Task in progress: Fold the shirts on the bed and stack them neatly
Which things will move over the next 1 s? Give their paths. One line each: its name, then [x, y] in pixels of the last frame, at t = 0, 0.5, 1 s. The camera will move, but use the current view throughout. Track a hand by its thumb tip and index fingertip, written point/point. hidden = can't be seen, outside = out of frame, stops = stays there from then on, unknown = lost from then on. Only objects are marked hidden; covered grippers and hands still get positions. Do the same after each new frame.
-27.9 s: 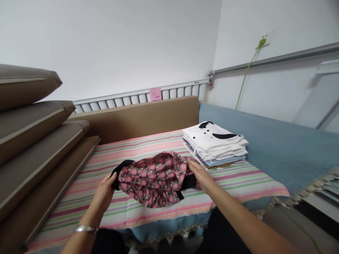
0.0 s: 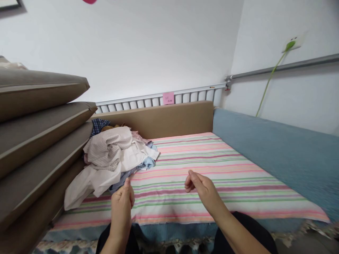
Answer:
right hand: [190, 171]/[187, 185] [196, 174]/[196, 197] [194, 175]/[198, 199]

